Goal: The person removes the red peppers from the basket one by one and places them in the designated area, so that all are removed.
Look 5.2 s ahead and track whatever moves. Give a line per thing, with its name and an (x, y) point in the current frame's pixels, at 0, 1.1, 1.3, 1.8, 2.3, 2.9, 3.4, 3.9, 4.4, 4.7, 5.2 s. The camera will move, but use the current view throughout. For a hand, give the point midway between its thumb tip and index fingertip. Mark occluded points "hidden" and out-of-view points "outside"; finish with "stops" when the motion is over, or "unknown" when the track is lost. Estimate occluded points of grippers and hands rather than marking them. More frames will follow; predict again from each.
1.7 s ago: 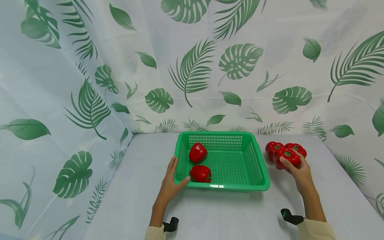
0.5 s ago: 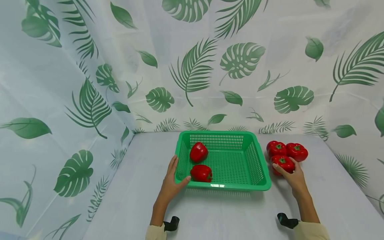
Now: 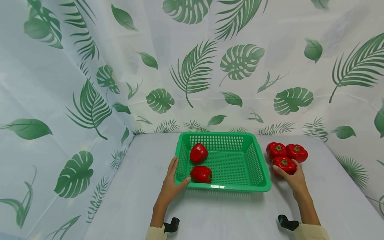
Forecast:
right hand: (291, 163) (294, 162) (296, 161) (305, 155) (301, 148) (277, 133) (245, 132) (227, 138) (218, 140) (214, 142) (210, 144)

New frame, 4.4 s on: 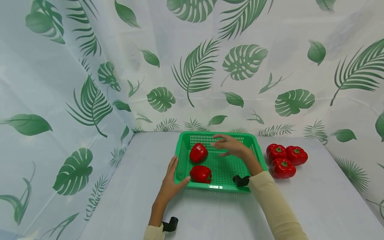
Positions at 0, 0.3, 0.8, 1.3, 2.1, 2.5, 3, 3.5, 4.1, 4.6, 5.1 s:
red bell pepper: (199, 153) (199, 153) (199, 153) (198, 154) (197, 153) (200, 152) (202, 150) (204, 151) (206, 149) (209, 146) (214, 142)
right hand: (219, 140) (215, 142) (211, 144) (206, 147) (205, 148) (207, 147) (209, 144) (212, 147) (214, 144) (216, 141) (220, 136)

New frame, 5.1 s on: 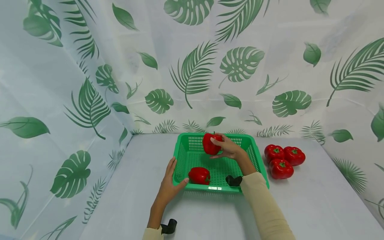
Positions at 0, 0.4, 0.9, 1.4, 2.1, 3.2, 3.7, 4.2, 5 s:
red bell pepper: (212, 143) (215, 142) (221, 137) (226, 138) (241, 133) (299, 141) (312, 155) (309, 167) (303, 171)
right hand: (218, 137) (220, 134) (228, 128) (233, 131) (249, 128) (309, 136) (320, 151) (319, 162) (313, 165)

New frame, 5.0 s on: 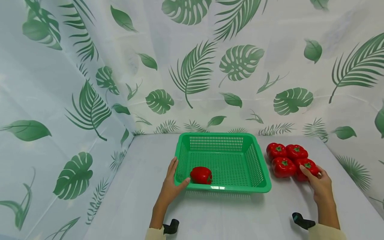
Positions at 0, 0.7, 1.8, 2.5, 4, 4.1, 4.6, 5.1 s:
right hand: (316, 163) (315, 164) (323, 163) (333, 152) (237, 137) (232, 140) (215, 150) (206, 161)

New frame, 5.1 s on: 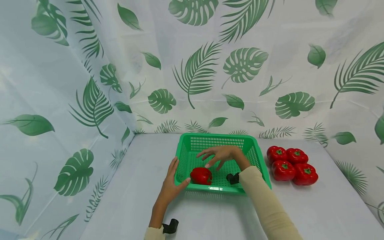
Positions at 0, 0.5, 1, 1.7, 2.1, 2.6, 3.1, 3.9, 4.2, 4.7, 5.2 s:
red bell pepper: (201, 176) (201, 176) (201, 177) (201, 176) (201, 176) (200, 177) (201, 170) (205, 158) (205, 153) (212, 147) (222, 142)
right hand: (207, 162) (207, 168) (205, 171) (204, 172) (203, 173) (204, 174) (206, 165) (210, 153) (209, 149) (218, 142) (228, 137)

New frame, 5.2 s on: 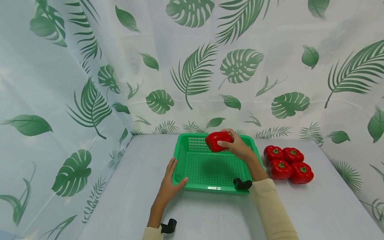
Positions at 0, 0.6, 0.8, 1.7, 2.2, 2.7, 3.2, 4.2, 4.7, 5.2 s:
red bell pepper: (219, 141) (228, 140) (233, 139) (265, 145) (281, 154) (294, 172) (293, 185) (287, 186) stops
right hand: (225, 137) (235, 135) (238, 134) (273, 139) (291, 150) (300, 167) (299, 181) (293, 185) stops

